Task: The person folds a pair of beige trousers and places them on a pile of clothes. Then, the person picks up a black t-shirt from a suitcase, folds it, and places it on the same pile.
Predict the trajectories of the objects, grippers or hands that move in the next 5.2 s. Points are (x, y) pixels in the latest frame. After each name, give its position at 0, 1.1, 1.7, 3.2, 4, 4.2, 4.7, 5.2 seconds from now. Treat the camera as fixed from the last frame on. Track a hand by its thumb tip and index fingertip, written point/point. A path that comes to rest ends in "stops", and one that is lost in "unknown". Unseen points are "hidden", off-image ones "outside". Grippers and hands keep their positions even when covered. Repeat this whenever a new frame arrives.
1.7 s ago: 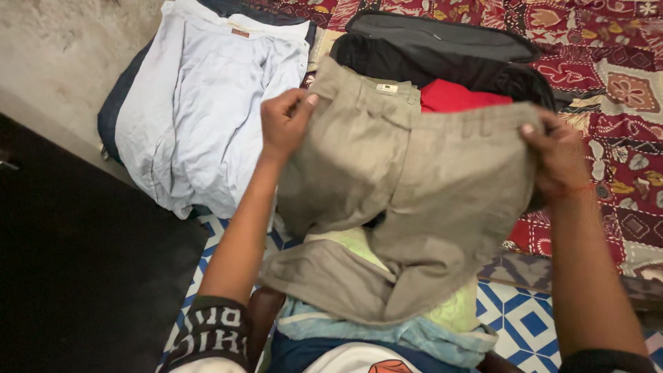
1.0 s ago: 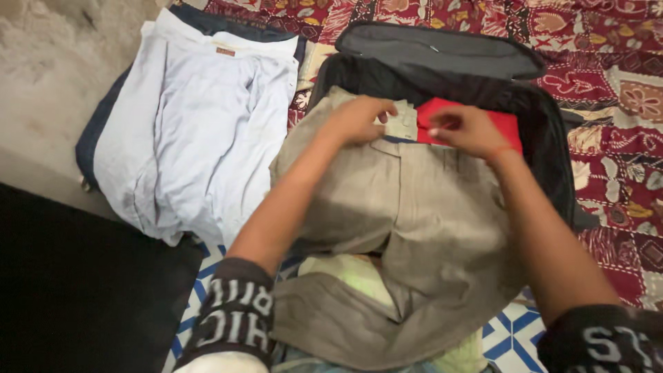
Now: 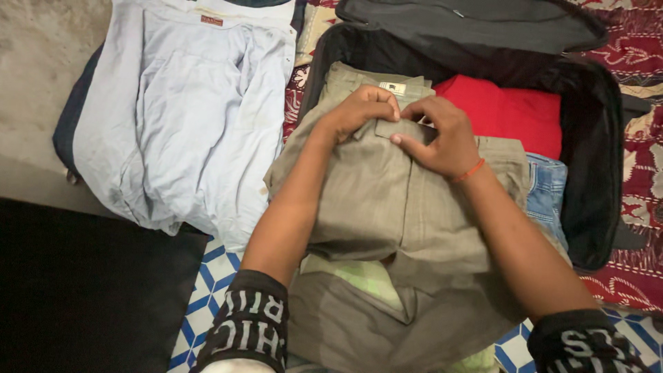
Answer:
left hand: (393, 116)/(394, 120) (379, 127)/(404, 105) (387, 129)/(406, 108) (400, 138)/(405, 122) (403, 146)/(404, 129) (402, 145)/(403, 129) (398, 144)/(400, 132) (400, 149)/(398, 135)
right hand: (392, 137)/(405, 117) (374, 156)/(383, 136) (399, 140)/(400, 129) (400, 138)/(409, 140) (403, 144)/(411, 148) (402, 144)/(410, 148) (398, 146)/(405, 151) (396, 150)/(404, 152)

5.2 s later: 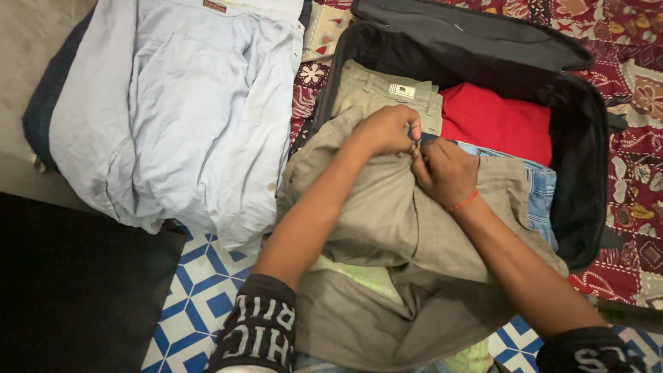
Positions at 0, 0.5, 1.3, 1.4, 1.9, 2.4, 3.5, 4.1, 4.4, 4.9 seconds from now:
beige trousers: (414, 247) (416, 243) (413, 246) (413, 246) (412, 240) (407, 242) (410, 241) stops
left hand: (414, 152)/(412, 138) (416, 137)/(417, 121) (410, 152)/(411, 138) (412, 150)/(412, 136) (409, 130)/(407, 118) (412, 142)/(414, 130) (398, 144)/(402, 131) (407, 133)/(416, 122) (413, 134)/(425, 118) (410, 145)/(420, 142)
right hand: (415, 152)/(423, 155) (427, 137)/(423, 131) (420, 144)/(415, 141) (419, 142)/(416, 138) (415, 137)/(419, 129) (413, 140)/(419, 154) (429, 135)/(425, 144) (456, 122)/(447, 124) (443, 127)/(443, 113) (429, 143)/(433, 138)

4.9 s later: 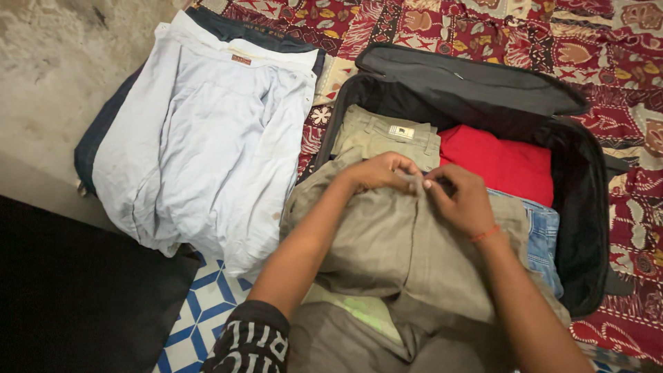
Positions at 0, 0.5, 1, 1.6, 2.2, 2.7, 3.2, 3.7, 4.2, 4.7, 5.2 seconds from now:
left hand: (412, 185)/(421, 182) (415, 169)/(420, 182) (422, 190)/(414, 191) (422, 194)/(418, 189) (418, 195)/(406, 188) (416, 187)/(413, 189) (418, 170)/(411, 180) (417, 173)/(413, 180) (414, 169)/(410, 176) (414, 167)/(414, 174) (430, 203)/(417, 196)
right hand: (428, 184)/(432, 179) (445, 185)/(435, 181) (453, 182)/(448, 181) (439, 194)/(435, 194) (435, 193)/(434, 193) (434, 185)/(440, 185) (430, 198)/(434, 193) (430, 199)/(433, 194) (437, 193)/(440, 188) (461, 187)/(455, 184) (474, 185)/(471, 179)

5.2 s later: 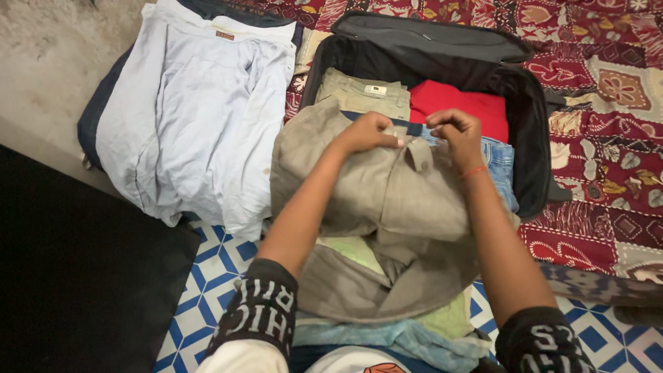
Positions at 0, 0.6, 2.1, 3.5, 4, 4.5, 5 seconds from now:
left hand: (400, 147)/(389, 144) (394, 132)/(384, 125) (396, 118)/(392, 115) (400, 156)/(399, 152) (399, 159)/(397, 156) (399, 164)/(396, 161) (398, 166)/(396, 164)
right hand: (436, 128)/(433, 122) (423, 145)/(409, 135) (404, 158)/(403, 153) (405, 151)/(406, 151) stops

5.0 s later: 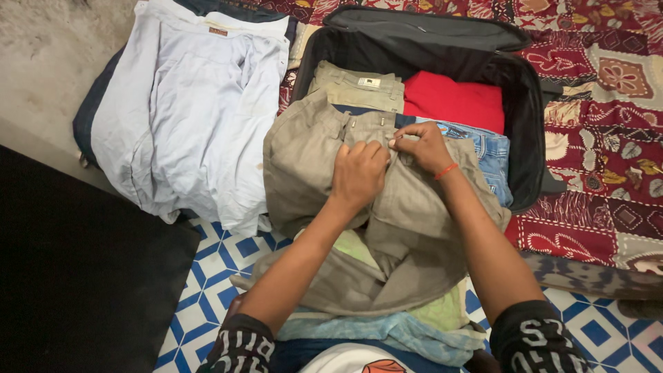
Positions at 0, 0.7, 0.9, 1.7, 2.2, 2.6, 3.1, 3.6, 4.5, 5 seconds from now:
left hand: (387, 160)/(384, 158) (374, 140)/(366, 119) (370, 133)/(368, 126) (381, 144)/(383, 137) (412, 136)/(406, 137) (406, 137)/(390, 146) (405, 142)/(387, 155) (401, 137)/(396, 145) (400, 139)/(376, 148) (400, 140)/(376, 148)
right hand: (393, 143)/(395, 142) (381, 177)/(388, 151) (402, 163)/(409, 153) (399, 157)/(402, 150) (401, 152)/(404, 146) (402, 154)/(405, 149) (396, 156)/(400, 153) (395, 157)/(399, 154) (390, 175)/(396, 175) (391, 180)/(394, 178)

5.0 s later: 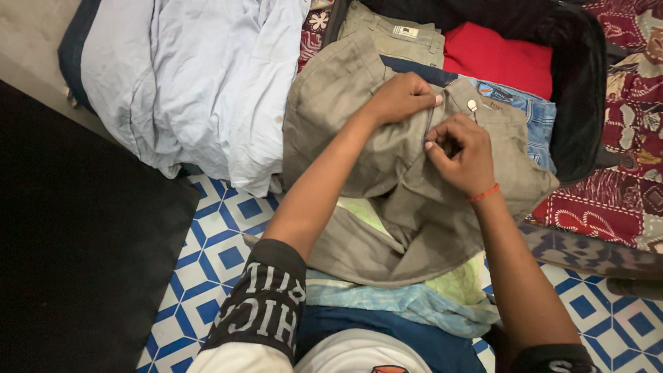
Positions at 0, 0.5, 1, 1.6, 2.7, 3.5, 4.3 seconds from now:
left hand: (440, 98)/(410, 106) (441, 99)/(410, 106) (442, 99)/(410, 107) (443, 84)/(421, 96) (441, 81)/(423, 93) stops
right hand: (429, 143)/(432, 141) (427, 153)/(429, 149) (413, 181)/(415, 173) (404, 160)/(423, 159) (423, 165)/(427, 160) (425, 164)/(429, 155) (419, 160)/(420, 154)

